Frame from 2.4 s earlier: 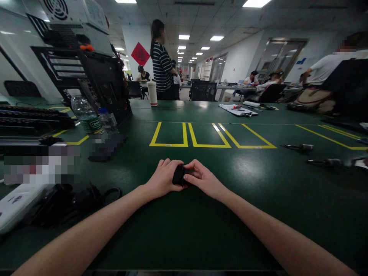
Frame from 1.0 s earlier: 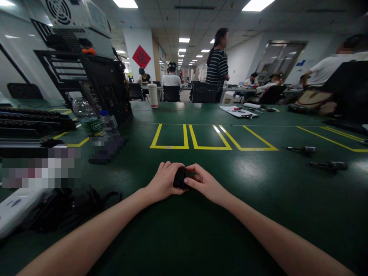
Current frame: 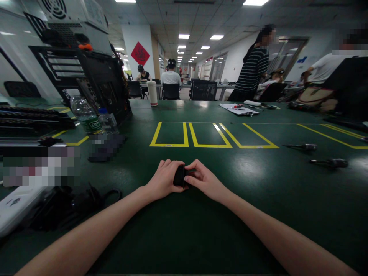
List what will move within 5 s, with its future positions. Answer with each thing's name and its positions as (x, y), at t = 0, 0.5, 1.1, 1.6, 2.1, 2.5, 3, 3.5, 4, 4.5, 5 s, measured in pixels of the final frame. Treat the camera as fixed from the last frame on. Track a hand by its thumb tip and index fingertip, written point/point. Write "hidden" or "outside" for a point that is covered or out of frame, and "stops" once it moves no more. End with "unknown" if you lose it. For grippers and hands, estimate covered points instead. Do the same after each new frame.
right hand: (187, 179)/(186, 171) (188, 180)/(187, 172) (188, 185)/(187, 172) (188, 184)/(187, 171) (188, 179)/(186, 170) (188, 186)/(187, 171) (188, 182)/(186, 171) (188, 180)/(186, 170) (189, 184)/(187, 172) (188, 188)/(187, 172) (187, 183)/(186, 171)

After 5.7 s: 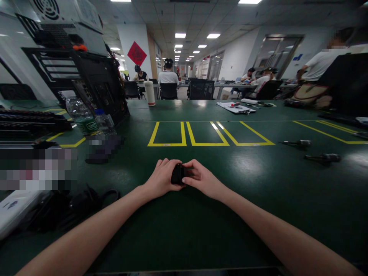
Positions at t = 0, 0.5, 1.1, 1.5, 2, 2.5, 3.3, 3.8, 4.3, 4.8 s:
right hand: (185, 181)/(183, 169) (185, 179)/(183, 168) (186, 181)/(185, 168) (186, 181)/(186, 168) (183, 176)/(181, 169) (183, 177)/(181, 168) (183, 176)/(180, 166) (183, 175)/(180, 167) (181, 172)/(180, 165) (182, 175)/(180, 168)

